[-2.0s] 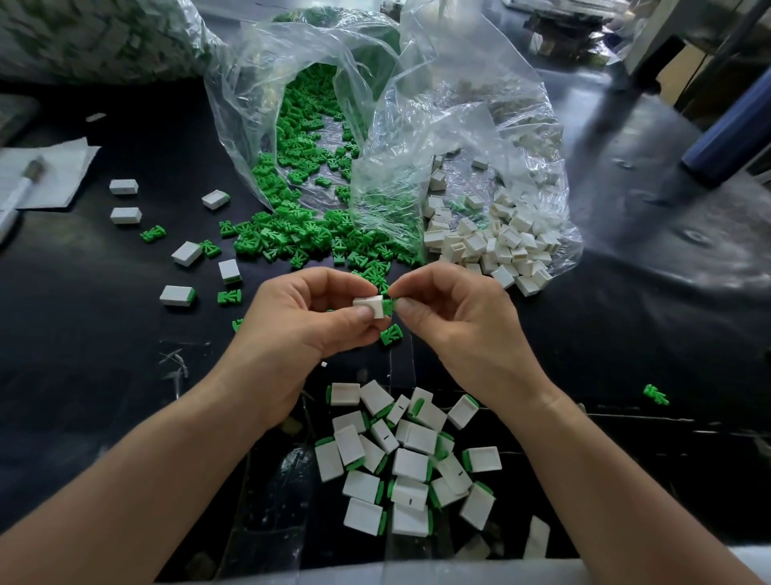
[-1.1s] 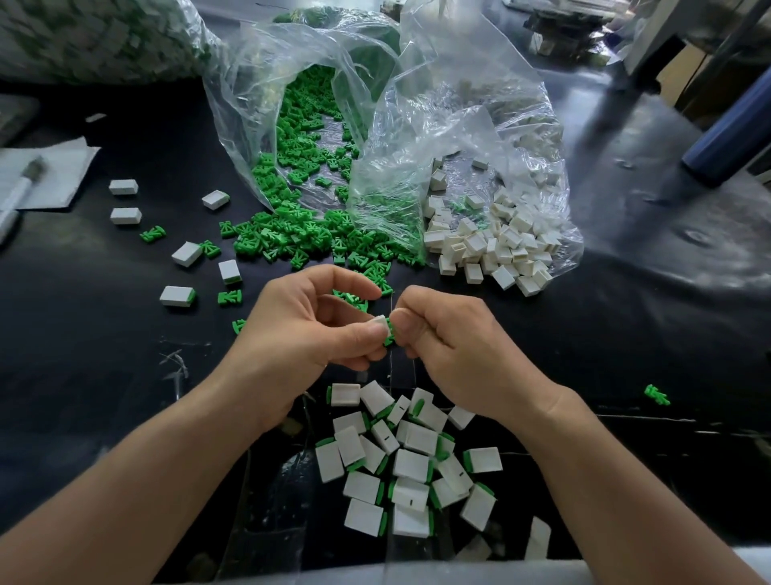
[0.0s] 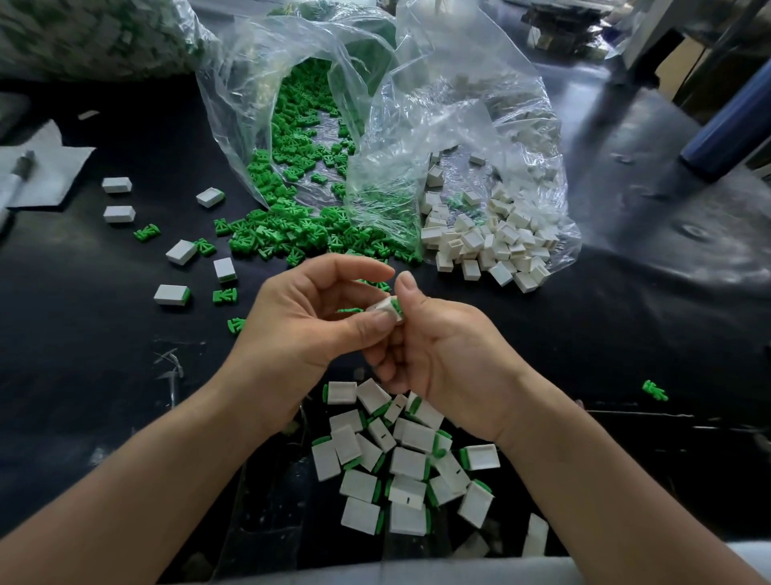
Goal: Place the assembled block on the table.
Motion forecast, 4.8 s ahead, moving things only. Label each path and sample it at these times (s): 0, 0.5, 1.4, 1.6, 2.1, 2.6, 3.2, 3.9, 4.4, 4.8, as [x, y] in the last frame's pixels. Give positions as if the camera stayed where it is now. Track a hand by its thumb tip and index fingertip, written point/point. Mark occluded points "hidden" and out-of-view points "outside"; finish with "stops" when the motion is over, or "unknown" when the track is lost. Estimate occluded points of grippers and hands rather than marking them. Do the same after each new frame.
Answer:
white plastic block: [384, 310] [386, 324] hidden hidden [388, 324] [415, 420] stops
green plastic clip: [396, 308] [386, 313] hidden hidden [394, 310] [429, 428] stops
white plastic block: hidden hidden hidden hidden [471, 271] [471, 266] [461, 281] [358, 308] stops
green plastic clip: hidden hidden hidden hidden hidden hidden hidden [390, 332] [394, 310] [402, 295]
left hand: [398, 326]/[401, 283] [398, 328]/[406, 284] [384, 333]/[390, 278] [382, 332]/[392, 279] [388, 319]/[390, 274] [435, 412]/[457, 352] [380, 313]/[385, 295] [365, 312]/[372, 293] [366, 314]/[375, 298] [375, 320]/[378, 282]
right hand: [395, 272]/[359, 335] [385, 285]/[366, 338] [371, 287]/[363, 334] [370, 289]/[370, 335] [402, 268]/[370, 357] [461, 262]/[464, 239] [453, 273]/[456, 259] [390, 305]/[385, 291] [387, 310]/[407, 310] [392, 299]/[405, 290]

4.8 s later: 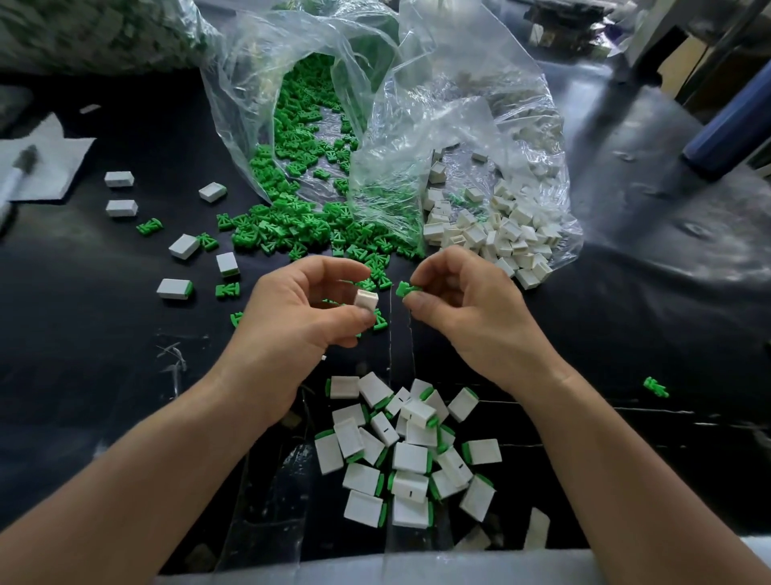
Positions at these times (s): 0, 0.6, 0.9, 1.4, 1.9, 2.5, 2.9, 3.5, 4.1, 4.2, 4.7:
white plastic block: [365, 300] [376, 308] [377, 311] [378, 309] [379, 331] [382, 318] [387, 299] [389, 307] [388, 307] [388, 307] [389, 300]
green plastic clip: [405, 289] [390, 296] [388, 304] [390, 304] [385, 327] [393, 309] [401, 293] [399, 304] [398, 305] [397, 307] [400, 298]
left hand: [378, 315]/[381, 276] [388, 319]/[396, 296] [390, 320]/[397, 298] [392, 314]/[390, 292] [390, 340]/[394, 289] [401, 328]/[394, 266] [397, 311]/[394, 258] [398, 316]/[396, 259] [398, 316]/[395, 254] [398, 318]/[395, 254] [398, 312]/[397, 243]
right hand: [395, 294]/[408, 284] [387, 301]/[389, 290] [381, 304]/[383, 297] [390, 294]/[391, 321] [384, 317]/[393, 337] [384, 302]/[398, 334] [414, 254]/[359, 336] [393, 265]/[371, 331] [390, 269]/[375, 331] [387, 269]/[374, 335] [395, 262]/[359, 328]

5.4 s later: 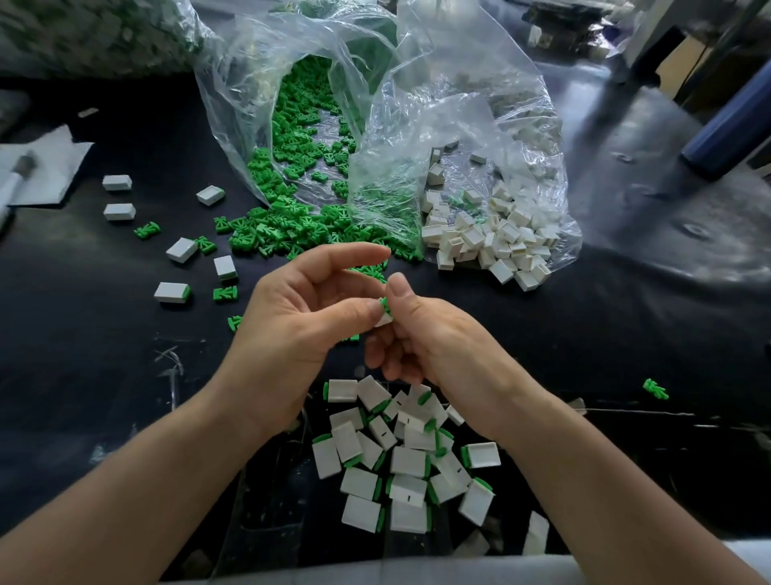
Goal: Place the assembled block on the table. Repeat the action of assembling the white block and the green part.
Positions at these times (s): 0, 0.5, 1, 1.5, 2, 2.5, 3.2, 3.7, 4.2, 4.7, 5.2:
white plastic block: [383, 317] [387, 320] [387, 320] [388, 321] [403, 433] stops
green plastic clip: [384, 305] [388, 306] [392, 307] [395, 308] [389, 367] [382, 431] stops
white plastic block: [502, 271] [502, 271] [502, 271] [502, 271] [503, 268] [486, 260] [372, 296] [366, 294] [371, 302] [376, 306] [376, 324]
green plastic clip: hidden hidden hidden hidden hidden hidden [380, 324] [378, 328] [395, 292] [388, 302] [385, 323]
left hand: [385, 305]/[402, 258] [388, 320]/[396, 264] [384, 327]/[391, 263] [388, 309]/[390, 256] [424, 344]/[444, 295] [392, 308]/[398, 277] [387, 307]/[379, 268] [381, 308]/[374, 272] [385, 305]/[384, 290] [390, 315]/[386, 282] [394, 337]/[391, 276]
right hand: [391, 276]/[364, 345] [387, 277]/[368, 347] [390, 286]/[360, 335] [406, 259]/[384, 348] [481, 259]/[502, 237] [472, 261]/[469, 247] [388, 278]/[385, 293] [365, 327]/[365, 305] [396, 277]/[389, 279] [385, 288]/[380, 311] [385, 311]/[401, 336]

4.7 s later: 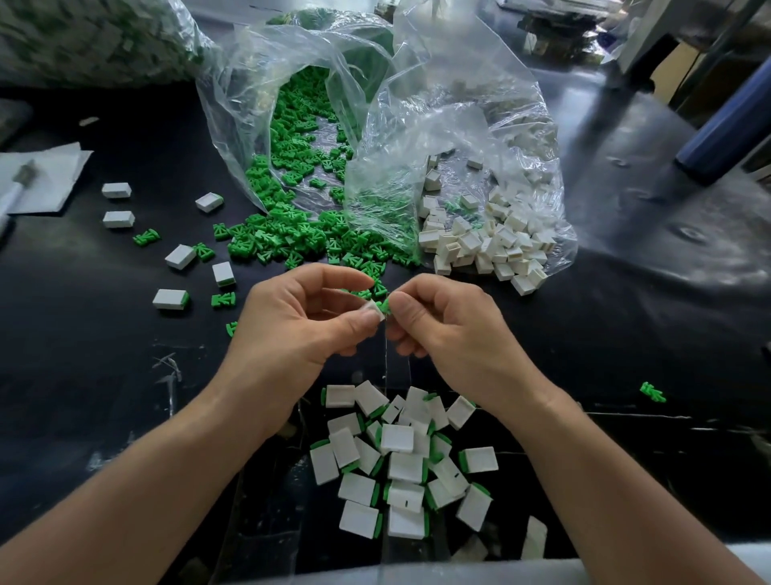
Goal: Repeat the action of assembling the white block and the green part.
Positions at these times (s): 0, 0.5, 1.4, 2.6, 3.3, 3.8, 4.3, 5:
white plastic block: [372, 311] [372, 329] [382, 312] [383, 322] [385, 312] [385, 327] hidden hidden
green plastic clip: [384, 308] [382, 328] [396, 307] [394, 321] [394, 307] [389, 319] hidden hidden
left hand: [387, 321]/[382, 288] [391, 342]/[387, 281] [393, 327]/[395, 270] [394, 333]/[399, 272] [402, 324]/[396, 263] [383, 324]/[405, 280] [380, 335]/[401, 283] [380, 336]/[405, 287]
right hand: [382, 294]/[377, 316] [382, 317]/[398, 341] [406, 272]/[366, 347] [382, 283]/[375, 345] [393, 273]/[358, 340] [389, 279]/[364, 348] [378, 288]/[369, 343] [370, 290]/[373, 341]

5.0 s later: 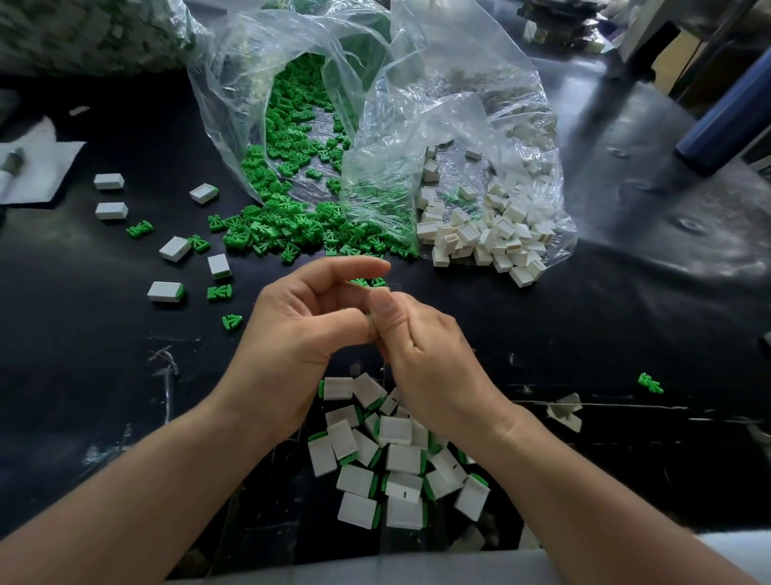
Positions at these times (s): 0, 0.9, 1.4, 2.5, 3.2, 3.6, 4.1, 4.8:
white plastic block: [483, 256] [482, 257] [482, 257] [369, 306] [367, 301] [364, 305] [370, 305] [374, 313]
green plastic clip: hidden hidden hidden hidden hidden [394, 290] [384, 296] [382, 308]
left hand: [378, 328]/[403, 278] [443, 386]/[454, 326] [404, 325]/[414, 307] [380, 318]/[381, 269] [383, 312]/[377, 269] [379, 320]/[376, 284] [386, 309]/[382, 285] [386, 319]/[381, 281]
right hand: [368, 281]/[371, 332] [464, 246]/[485, 202] [468, 255]/[483, 240] [386, 295]/[376, 258] [368, 305]/[365, 271] [392, 296]/[394, 287] [383, 293]/[384, 288] [379, 299]/[392, 330]

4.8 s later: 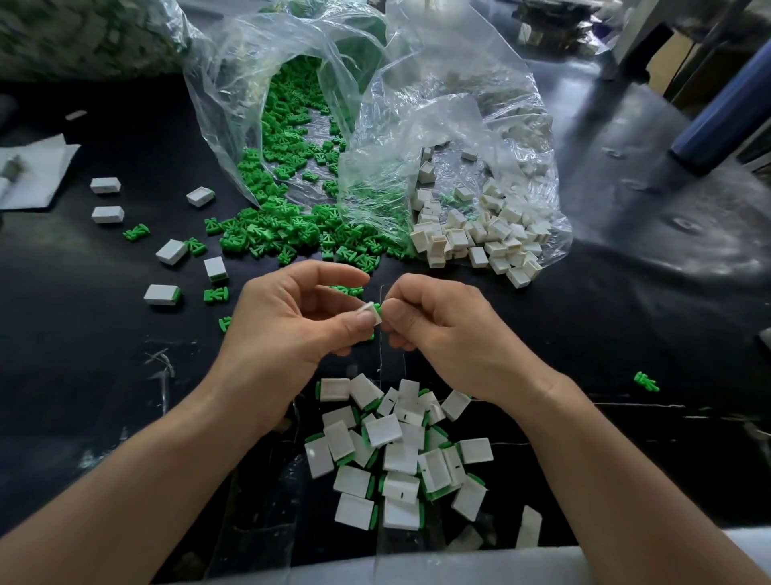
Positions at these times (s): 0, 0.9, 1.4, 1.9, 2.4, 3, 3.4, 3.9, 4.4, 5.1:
white plastic block: [370, 314] [377, 309] [380, 306] [377, 307] [378, 308] [380, 300] [382, 309] [382, 315] [378, 320] [373, 327]
green plastic clip: [378, 309] [393, 301] [392, 302] [388, 305] [389, 306] [390, 296] [380, 297] [383, 303] hidden hidden
left hand: [381, 320]/[376, 282] [389, 320]/[386, 263] [387, 316]/[387, 265] [386, 318]/[383, 268] [398, 327]/[385, 265] [383, 308]/[379, 255] [378, 306]/[387, 265] [382, 308]/[398, 268] [373, 327]/[391, 275] [372, 323]/[389, 269]
right hand: [375, 300]/[388, 331] [401, 264]/[390, 327] [396, 267]/[361, 337] [380, 268]/[363, 332] [389, 271]/[359, 331] [393, 258]/[364, 328] [381, 279]/[367, 330] [387, 268]/[358, 346] [361, 285]/[351, 342] [379, 277]/[348, 351]

